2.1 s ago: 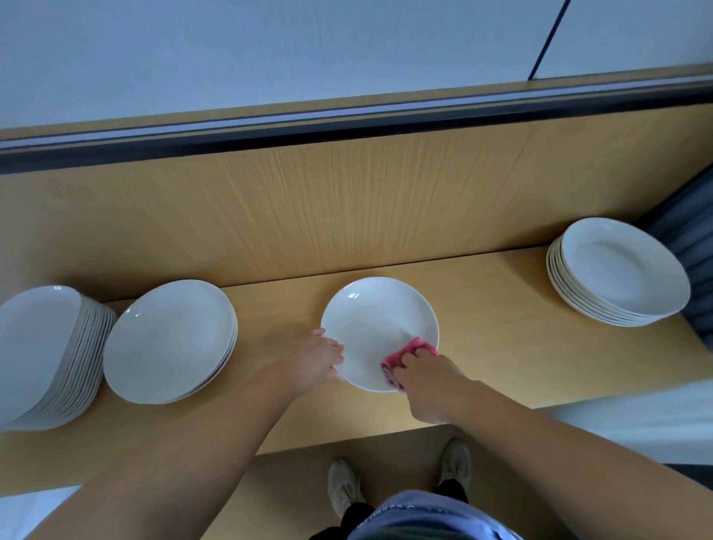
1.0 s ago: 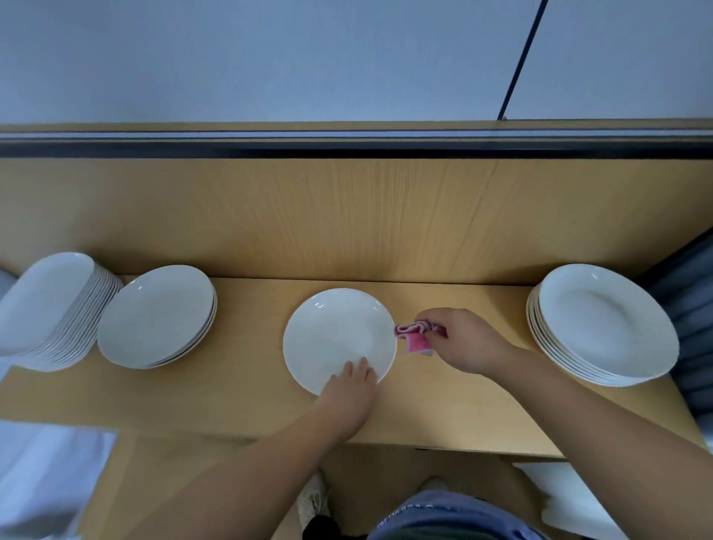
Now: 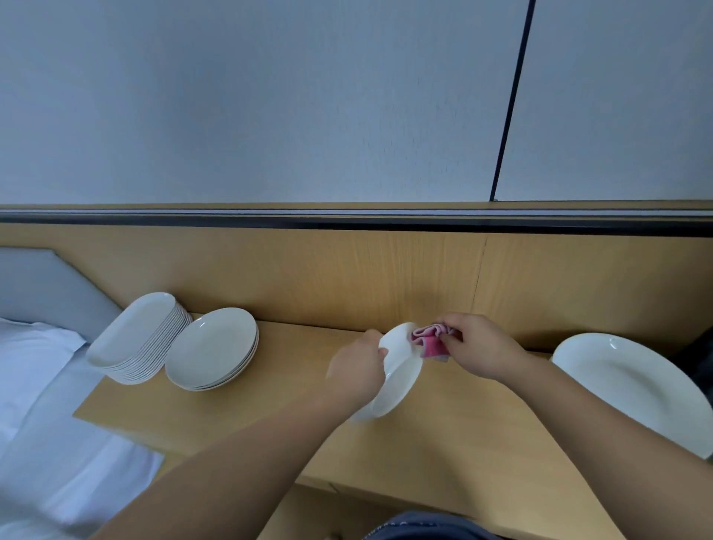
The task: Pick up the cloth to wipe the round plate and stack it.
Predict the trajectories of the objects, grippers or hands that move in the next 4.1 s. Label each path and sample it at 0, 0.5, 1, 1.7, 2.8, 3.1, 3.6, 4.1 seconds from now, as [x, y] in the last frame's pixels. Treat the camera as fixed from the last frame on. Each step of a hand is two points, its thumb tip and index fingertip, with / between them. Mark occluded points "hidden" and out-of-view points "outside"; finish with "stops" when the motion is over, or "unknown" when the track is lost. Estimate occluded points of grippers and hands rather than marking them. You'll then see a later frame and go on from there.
pink cloth: [432, 340] [356, 332] [331, 333] [343, 335] [374, 365] [368, 358] [380, 398] [376, 378]
round white plate: [391, 373] [348, 367] [333, 373] [333, 376] [337, 390] [340, 389] [339, 391] [335, 383]
left hand: [381, 343]/[379, 344] [335, 360]/[335, 328] [317, 371]/[314, 335] [313, 376]/[310, 338] [317, 398]/[332, 363] [315, 397]/[329, 355] [316, 400]/[322, 361] [315, 388]/[318, 354]
right hand: [442, 333]/[433, 341] [362, 319]/[361, 329] [337, 339]/[338, 312] [339, 339]/[337, 334] [378, 366]/[366, 361] [372, 356]/[363, 362] [388, 400]/[375, 404] [382, 380]/[371, 383]

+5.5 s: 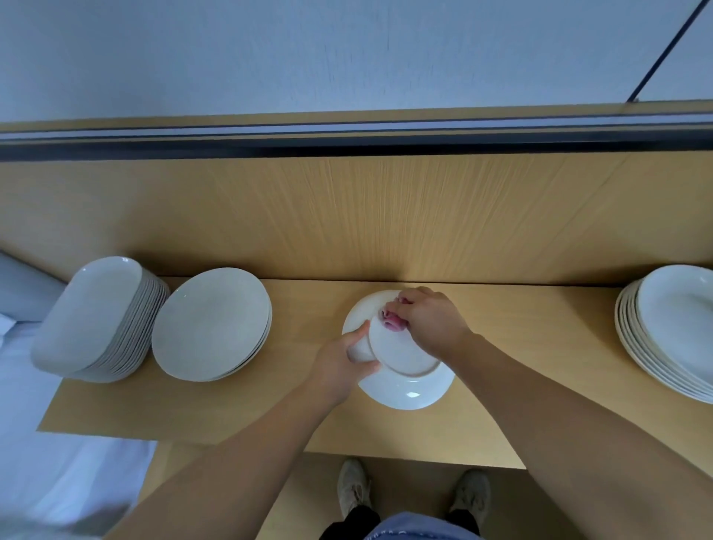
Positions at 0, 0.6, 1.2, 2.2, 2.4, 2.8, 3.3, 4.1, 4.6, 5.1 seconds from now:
pink cloth: [393, 318] [421, 378] [455, 313] [335, 327] [323, 334] [318, 340] [455, 331] outside outside outside
round white plate: [398, 350] [393, 346] [391, 319] [232, 311] [240, 309] [241, 307] [213, 318] stops
round white plate: [682, 325] [682, 325] [682, 325] [682, 325] [682, 325] [682, 325] [682, 325] outside outside [675, 330]
left hand: [379, 362]/[366, 321] [385, 368]/[362, 322] [414, 344]/[403, 320] [205, 365]/[222, 339] [214, 363]/[227, 340] [211, 371]/[219, 373] [378, 300]/[359, 316] [653, 307]/[626, 305] [647, 298]/[646, 293] [579, 293]/[580, 289]
right hand: [409, 326]/[396, 319] [434, 377]/[415, 378] [474, 307]/[437, 300] [358, 325]/[319, 316] [346, 334]/[307, 324] [337, 340]/[303, 330] [476, 335]/[449, 326] outside outside outside

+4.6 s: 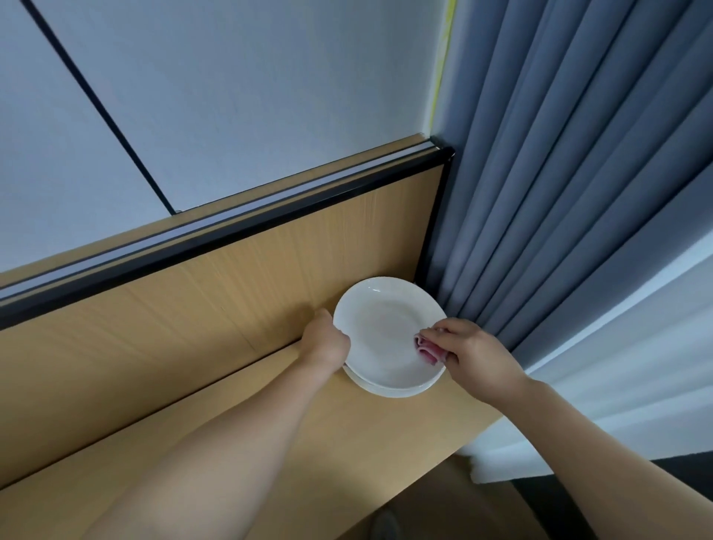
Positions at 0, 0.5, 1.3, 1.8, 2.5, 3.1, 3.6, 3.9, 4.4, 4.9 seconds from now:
pink cloth: [429, 349] [385, 334] [150, 477] [126, 477] [108, 538] outside [141, 475] [182, 480] outside outside
round white plate: [390, 332] [332, 372] outside outside outside outside outside outside stops
left hand: [334, 334]/[335, 330] [270, 365]/[271, 360] outside outside/[62, 525] outside/[64, 532] outside/[68, 527] outside outside outside outside
right hand: [444, 350]/[421, 335] [388, 328]/[385, 332] [167, 468]/[141, 472] [148, 476]/[136, 484] outside outside [165, 493]/[143, 494] [197, 503]/[184, 500] outside outside

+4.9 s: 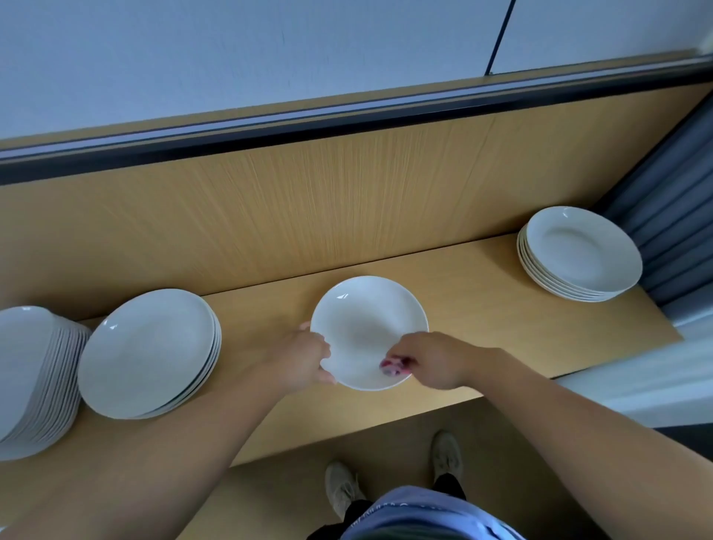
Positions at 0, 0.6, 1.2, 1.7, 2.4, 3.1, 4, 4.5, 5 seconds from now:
pink cloth: [396, 365] [436, 296] [440, 258] [445, 224] [364, 252] [310, 280] [345, 294] [376, 321] [371, 298]
round white plate: [369, 332] [369, 330] [366, 299] [404, 289] [345, 309] [330, 322] [339, 338] [338, 342] [343, 331]
left hand: [338, 377]/[324, 361] [401, 369]/[400, 341] [374, 326]/[379, 309] [395, 257]/[384, 270] [331, 321]/[315, 274] [308, 336]/[296, 297] [317, 351]/[299, 310] [319, 359]/[298, 313] [317, 347]/[310, 306]
right hand: [411, 363]/[404, 375] [449, 299]/[442, 305] [452, 261]/[434, 262] [459, 227]/[434, 223] [381, 251]/[358, 253] [325, 273]/[295, 271] [355, 288]/[335, 296] [380, 318]/[364, 316] [379, 295]/[360, 299]

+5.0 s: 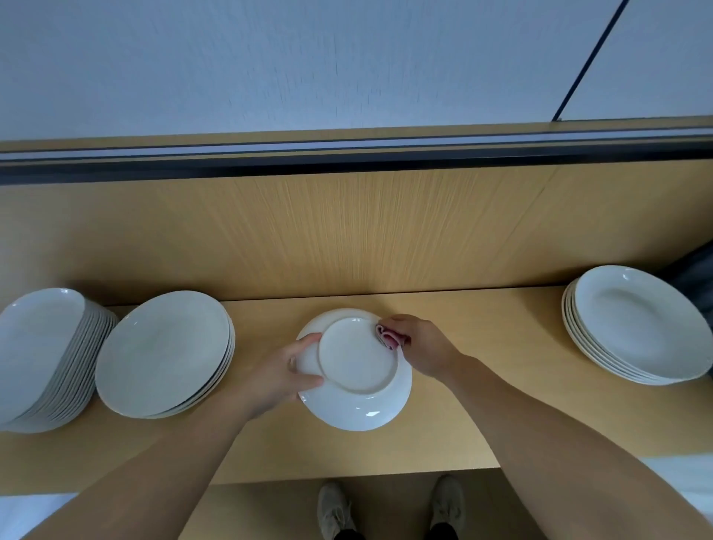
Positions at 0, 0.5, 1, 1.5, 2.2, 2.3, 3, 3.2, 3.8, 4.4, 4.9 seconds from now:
pink cloth: [390, 335] [396, 385] [404, 348] [387, 391] [358, 346] [351, 334] [388, 347] [387, 352] [415, 330] [386, 335] [324, 347]
round white plate: [354, 369] [351, 369] [358, 352] [359, 353] [361, 351] [361, 350] [369, 353] [371, 352] [370, 335] [249, 323] [182, 344]
left hand: [325, 380]/[325, 335] [327, 387]/[320, 340] [335, 365]/[325, 324] [338, 368]/[326, 330] [340, 362]/[327, 324] [339, 361]/[328, 324] [348, 368]/[337, 327] [359, 368]/[337, 321] [376, 344]/[365, 327] [247, 374]/[246, 344] [167, 393]/[188, 360]
right hand: [399, 333]/[378, 334] [402, 386]/[387, 382] [416, 350]/[394, 345] [397, 401]/[387, 372] [351, 355]/[347, 349] [356, 340]/[343, 334] [379, 367]/[374, 355] [384, 367]/[373, 358] [423, 339]/[403, 331] [394, 350]/[374, 341] [334, 358]/[316, 356]

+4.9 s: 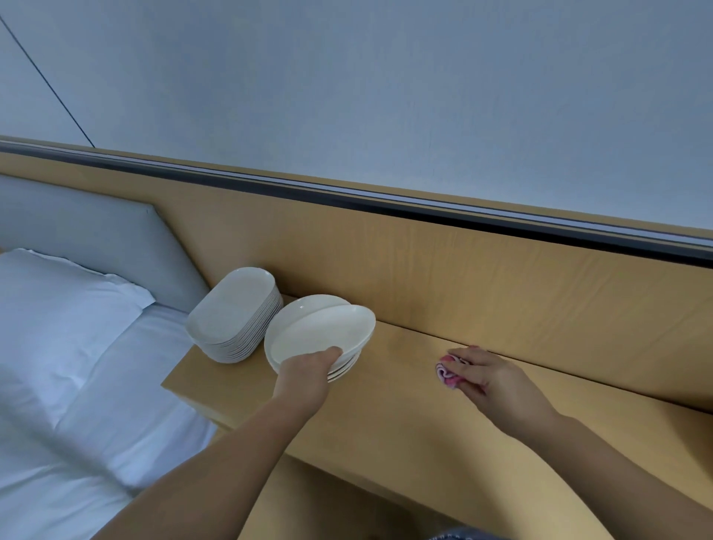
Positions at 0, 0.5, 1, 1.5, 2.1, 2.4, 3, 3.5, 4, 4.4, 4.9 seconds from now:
pink cloth: [450, 371] [423, 372] [452, 377] [700, 460] outside outside outside outside [524, 454] [480, 445] [485, 425]
round white plate: [324, 335] [318, 334] [309, 334] stops
round white plate: outside outside outside outside outside outside outside outside [522, 426] [477, 420] [477, 422]
left hand: [319, 362]/[337, 344] [318, 373]/[321, 375] [354, 360]/[350, 356] [567, 400]/[558, 400] outside outside outside [643, 423]/[651, 407] [454, 412]/[458, 396] [419, 412]/[423, 401] [426, 414]/[425, 380]
right hand: [456, 383]/[443, 375] [429, 383]/[417, 376] [458, 384]/[446, 381] [703, 472]/[696, 469] outside outside outside outside [539, 434]/[529, 443] [483, 436]/[474, 410] [475, 438]/[479, 409]

